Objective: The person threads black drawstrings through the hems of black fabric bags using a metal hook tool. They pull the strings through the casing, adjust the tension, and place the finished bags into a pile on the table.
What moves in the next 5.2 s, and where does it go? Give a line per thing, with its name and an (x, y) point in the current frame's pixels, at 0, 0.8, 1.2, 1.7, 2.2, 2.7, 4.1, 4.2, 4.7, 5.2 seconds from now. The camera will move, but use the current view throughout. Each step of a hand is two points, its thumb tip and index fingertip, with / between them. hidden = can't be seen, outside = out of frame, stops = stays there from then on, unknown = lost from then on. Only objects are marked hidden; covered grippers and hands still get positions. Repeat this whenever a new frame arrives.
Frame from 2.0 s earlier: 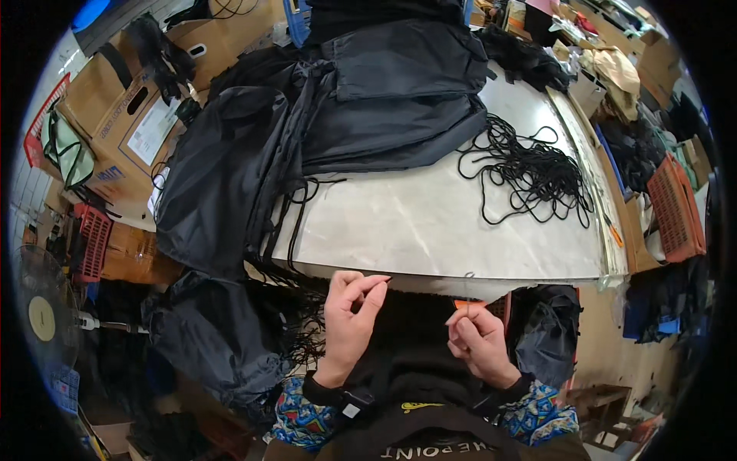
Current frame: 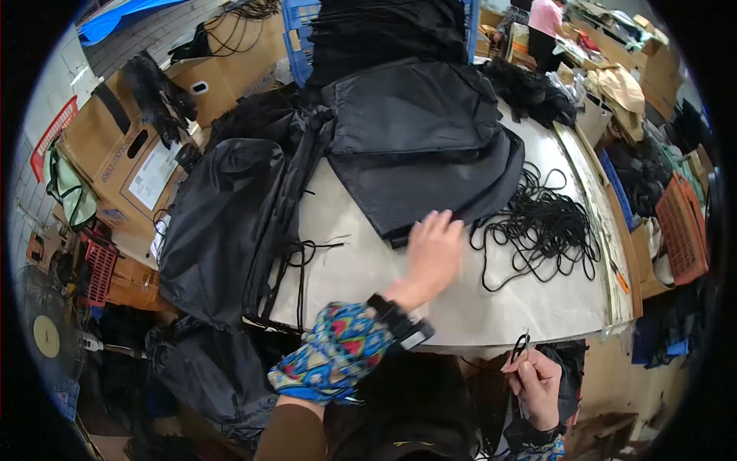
metal wire hook tool: (525, 352) (494, 373) (440, 320) (457, 309) (445, 336) (448, 343) (458, 380) (479, 379) (380, 123) (635, 348)
black fabric bag: (426, 188) (444, 203) (438, 269) (432, 263) (462, 263) (468, 272) (416, 291) (459, 294) (499, 303) (543, 295)
black drawstring: (518, 348) (495, 366) (436, 317) (455, 308) (443, 331) (445, 336) (408, 361) (431, 365) (552, 368) (644, 350)
left hand: (459, 245)/(456, 219) (403, 214)/(409, 202) (392, 343)/(411, 337) (380, 330)/(375, 328) (422, 342)/(418, 359) (416, 342)/(425, 345) (372, 286)/(384, 302) (436, 315)/(436, 336) (468, 329)/(469, 321) (426, 345)/(431, 342)
right hand: (523, 361)/(510, 370) (501, 383)/(486, 391) (453, 334)/(453, 328) (464, 326)/(465, 319) (430, 352)/(435, 347) (446, 353)/(448, 344) (488, 404)/(482, 398) (486, 387)/(481, 384) (460, 361)/(454, 365) (638, 337)/(621, 321)

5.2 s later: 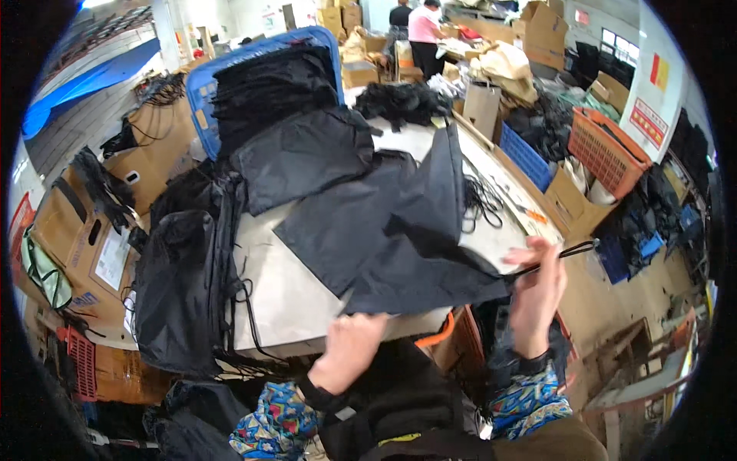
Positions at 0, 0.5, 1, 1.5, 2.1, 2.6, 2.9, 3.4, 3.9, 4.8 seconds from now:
metal wire hook tool: (558, 254) (471, 318) (466, 324) (460, 331) (434, 301) (434, 339) (444, 332) (439, 334) (438, 349) (413, 337)
black fabric bag: (424, 242) (402, 287) (407, 307) (408, 294) (394, 261) (410, 266) (408, 263) (407, 262) (406, 261) (400, 265)
black drawstring: (570, 250) (479, 294) (379, 326) (303, 342) (307, 334) (431, 342) (444, 335) (440, 336) (434, 337) (411, 338)
left hand: (369, 328)/(373, 325) (337, 355)/(345, 341) (392, 405)/(394, 384) (379, 362)/(375, 358) (384, 325)/(387, 338) (405, 344)/(407, 346) (402, 336)/(412, 333) (411, 341)/(416, 340) (397, 330)/(405, 331) (402, 334)/(404, 337)
right hand: (554, 242)/(530, 240) (466, 337)/(462, 335) (422, 317)/(424, 307) (473, 322)/(464, 296) (422, 311)/(434, 312) (423, 347)/(427, 346) (426, 342)/(424, 338) (423, 341)/(420, 338) (443, 354)/(437, 339) (421, 353)/(414, 334)

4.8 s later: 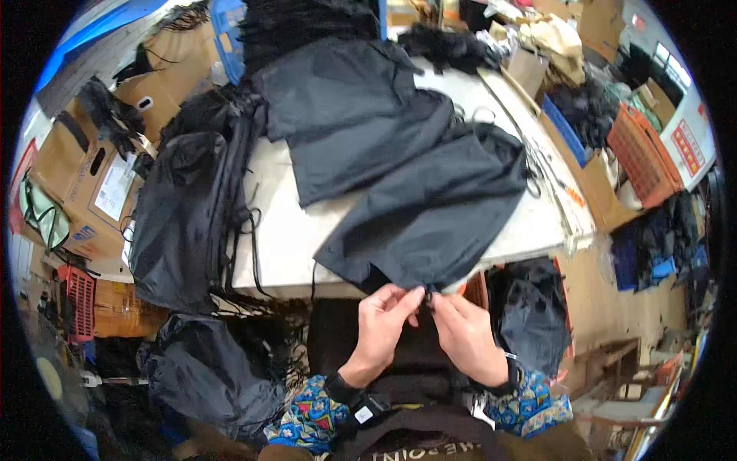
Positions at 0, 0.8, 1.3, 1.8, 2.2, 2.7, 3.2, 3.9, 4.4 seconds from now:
metal wire hook tool: (431, 298) (455, 324) (316, 179) (316, 136) (511, 207) (698, 205) (470, 249) (588, 242) (516, 274)
black fabric bag: (428, 213) (431, 233) (445, 218) (438, 188) (491, 202) (428, 165) (423, 167) (469, 193) (460, 197)
black drawstring: (428, 300) (360, 291) (317, 283) (323, 270) (562, 276) (560, 265) (465, 270) (513, 227) (411, 250)
left hand: (419, 293)/(420, 296) (442, 309)/(439, 326) (436, 316)/(425, 321) (427, 283)/(421, 290) (440, 283)/(433, 279) (357, 231)/(379, 224) (436, 278)/(444, 251) (367, 267)/(368, 254) (363, 246)/(361, 238)
right hand: (436, 317)/(433, 295) (467, 324)/(456, 331) (443, 319)/(439, 326) (452, 313)/(451, 307) (490, 235)/(464, 238) (687, 213)/(684, 206) (470, 266)/(464, 254) (602, 222)/(579, 223) (502, 284)/(495, 273)

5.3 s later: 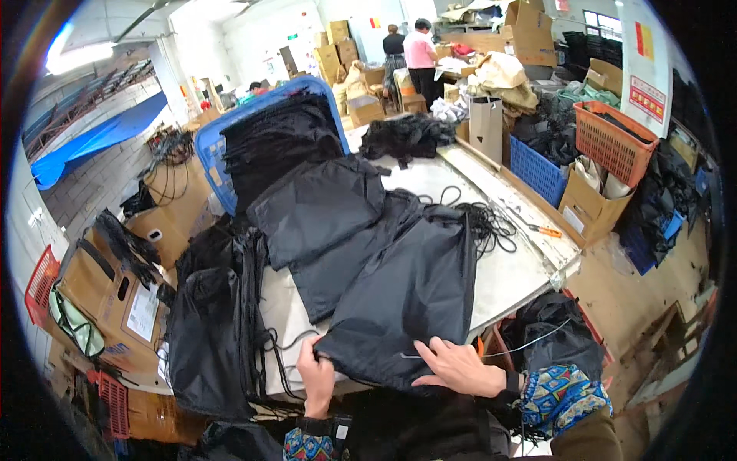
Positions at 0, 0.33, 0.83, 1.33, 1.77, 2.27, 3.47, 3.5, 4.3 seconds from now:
metal wire hook tool: (489, 354) (490, 353) (464, 343) (503, 330) (500, 315) hidden (444, 378) (444, 379) (408, 385)
black fabric bag: (409, 305) (412, 284) (349, 287) (338, 279) (333, 289) stops
black drawstring: (294, 340) (288, 369) stops
black drawstring: hidden hidden hidden (466, 288) (459, 328) (395, 317) (406, 377) (405, 377) (392, 386)
left hand: (324, 352)/(324, 337) (329, 354)/(333, 334) (346, 364)/(339, 342) (364, 346)/(357, 329) (447, 375)/(450, 371) (343, 410)/(351, 416) (373, 392)/(390, 371) (371, 390)/(387, 372) (386, 391)/(393, 384)
right hand: (422, 379)/(423, 343) (445, 352)/(436, 333) (389, 358)/(394, 342) (463, 324)/(466, 321) (473, 296)/(470, 286) (448, 300)/(434, 285) (420, 397)/(419, 398) (423, 400)/(425, 403) (419, 391)/(411, 394)

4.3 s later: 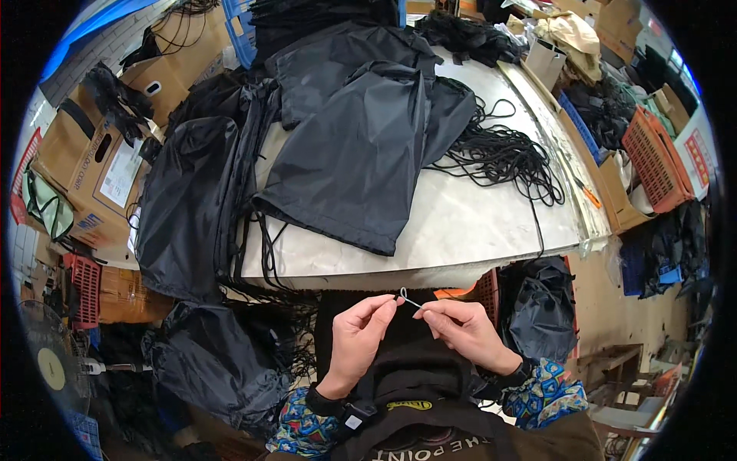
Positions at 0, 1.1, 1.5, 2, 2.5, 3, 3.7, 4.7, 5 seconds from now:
metal wire hook tool: (417, 304) (509, 352) (495, 335) (412, 255) (418, 256) (444, 292) (444, 278) (580, 263) (608, 258)
black fabric bag: (351, 164) (351, 164) (350, 161) (365, 174) (358, 177) (356, 179) (390, 162) (472, 136) (458, 169)
black drawstring: (397, 300) (494, 340) (502, 316) (420, 265) (418, 247) (409, 281) (428, 268) (351, 240) (571, 255)
left hand: (390, 304)/(398, 297) (440, 301)/(438, 299) (381, 246)/(385, 249) (367, 247)/(370, 256) (374, 246)/(380, 260) (401, 259)/(397, 272) (397, 233)/(401, 253) (429, 254)/(429, 238) (364, 253)/(370, 246)
right hand: (429, 316)/(417, 316) (488, 357)/(476, 357) (506, 327)/(495, 339) (404, 273)/(411, 265) (421, 271)/(426, 266) (420, 290)/(432, 291) (461, 296)/(460, 279) (592, 172)/(589, 121) (650, 253)/(648, 240)

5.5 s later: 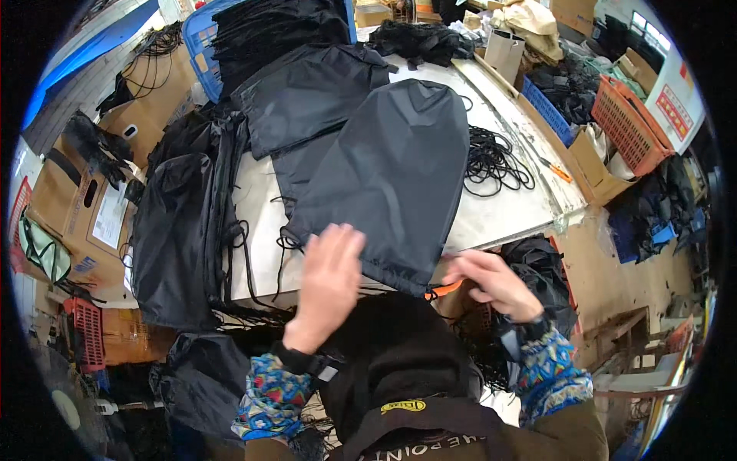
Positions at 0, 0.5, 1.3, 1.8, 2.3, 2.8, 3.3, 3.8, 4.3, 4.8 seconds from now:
metal wire hook tool: (458, 259) (408, 256) (456, 308) (459, 308) (415, 294) (398, 287) (401, 297) (400, 296) (293, 134) (639, 68)
black fabric bag: (391, 184) (370, 194) (369, 188) (362, 173) (363, 182) (362, 177) (330, 191) (365, 185) (398, 181) (401, 218)
black drawstring: (280, 271) (401, 249) (401, 293) (389, 286) (392, 285) (386, 285) (375, 292) (371, 296) (281, 121) (484, 150)
left hand: (344, 270)/(349, 253) (390, 294)/(394, 300) (385, 284)/(387, 285) (379, 281)/(380, 288) (368, 272)/(372, 271) (353, 266)/(353, 275) (302, 262)/(316, 273) (347, 247)/(358, 254) (385, 270)/(383, 272) (326, 280)/(320, 281)
right hand: (462, 259)/(455, 271) (412, 256)/(404, 263) (424, 306)/(422, 299) (413, 298)/(413, 296) (412, 300)/(411, 290) (416, 300)/(411, 283) (446, 314)/(440, 301) (420, 306)/(420, 306) (410, 306)/(406, 304) (660, 85)/(642, 68)

